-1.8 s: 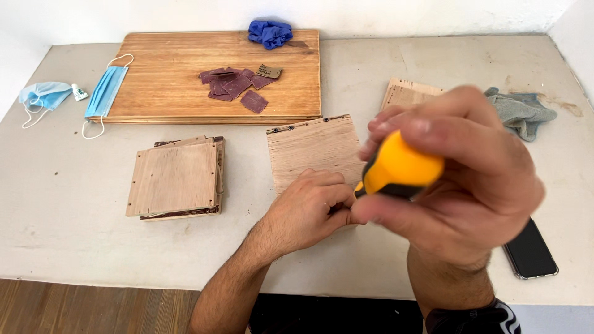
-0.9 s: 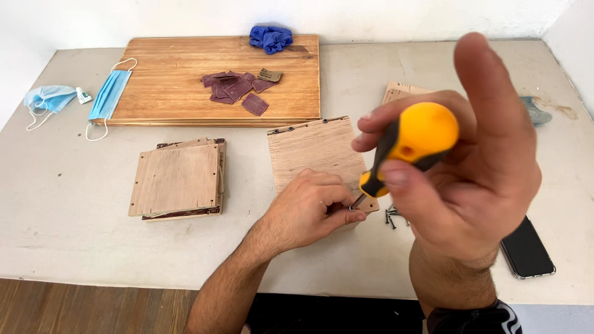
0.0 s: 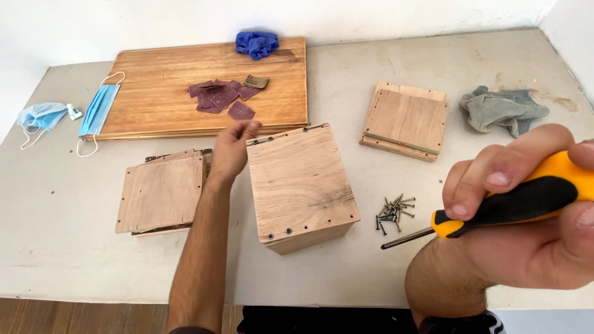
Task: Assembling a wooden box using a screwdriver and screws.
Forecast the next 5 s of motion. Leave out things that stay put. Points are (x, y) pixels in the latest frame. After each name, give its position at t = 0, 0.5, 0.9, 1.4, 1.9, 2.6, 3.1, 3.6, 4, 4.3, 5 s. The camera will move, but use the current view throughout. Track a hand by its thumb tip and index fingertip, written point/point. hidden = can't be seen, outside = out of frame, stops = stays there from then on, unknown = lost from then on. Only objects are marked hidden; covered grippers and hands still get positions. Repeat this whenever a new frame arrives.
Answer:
yellow and black screwdriver: (510, 201) (481, 184) (446, 148) (329, 38) (333, 29) (292, 50) (293, 48) (303, 48) (287, 58) (302, 31) (304, 37)
left hand: (256, 123)/(261, 125) (282, 127)/(286, 126) (232, 122)/(242, 121) (290, 130)/(296, 131) (289, 129)/(295, 133) (291, 130)/(292, 139) (290, 129)/(296, 133) (290, 130)/(296, 133) (291, 130)/(296, 135) (292, 129)/(284, 144) (305, 68)/(322, 55)
right hand: (588, 213)/(572, 156) (536, 187)/(527, 147) (496, 135)/(508, 84) (315, 10)/outside (320, 2)/outside (271, 10)/outside (295, 6)/outside outside (287, 6)/(284, 35) outside outside

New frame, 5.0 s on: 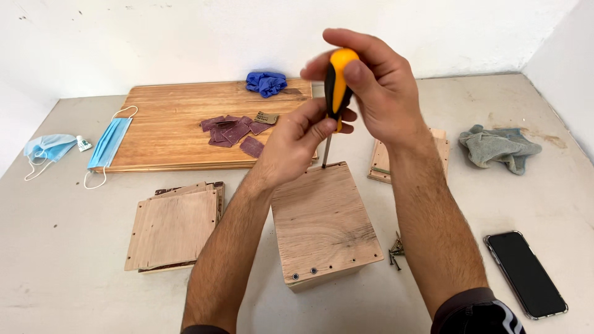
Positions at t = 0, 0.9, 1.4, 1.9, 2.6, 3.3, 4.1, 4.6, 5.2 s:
left hand: (334, 118)/(347, 106) (338, 122)/(345, 108) (339, 120)/(353, 104) (356, 127)/(323, 104) (345, 117)/(335, 107) (352, 126)/(329, 110) (337, 154)/(332, 149) (332, 157)/(336, 155) (337, 160)/(328, 157)
right hand: (348, 62)/(326, 37) (343, 59)/(325, 43) (346, 65)/(330, 50) (314, 70)/(318, 42) (324, 66)/(321, 31) (324, 63)/(316, 27) (319, 65)/(324, 34) (317, 77)/(326, 38) (333, 69)/(332, 44)

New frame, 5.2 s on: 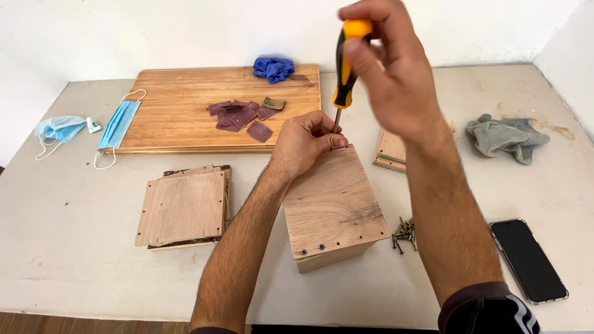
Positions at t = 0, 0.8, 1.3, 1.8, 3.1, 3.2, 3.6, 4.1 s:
yellow and black screwdriver: (347, 70) (353, 69) (345, 96) (348, 76) (339, 70) (342, 67) (341, 72) (344, 65)
left hand: (346, 141)/(337, 137) (342, 136)/(348, 141) (345, 137)/(352, 140) (345, 137)/(350, 140) (342, 136)/(346, 145) (344, 134)/(352, 137) stops
right hand: (348, 41)/(348, 16) (370, 49)/(354, 18) (367, 24)/(366, 52) (362, 11)/(351, 40) (345, 44)/(334, 26) (354, 33)/(335, 24) (341, 22)/(340, 20) (341, 9)/(316, 29)

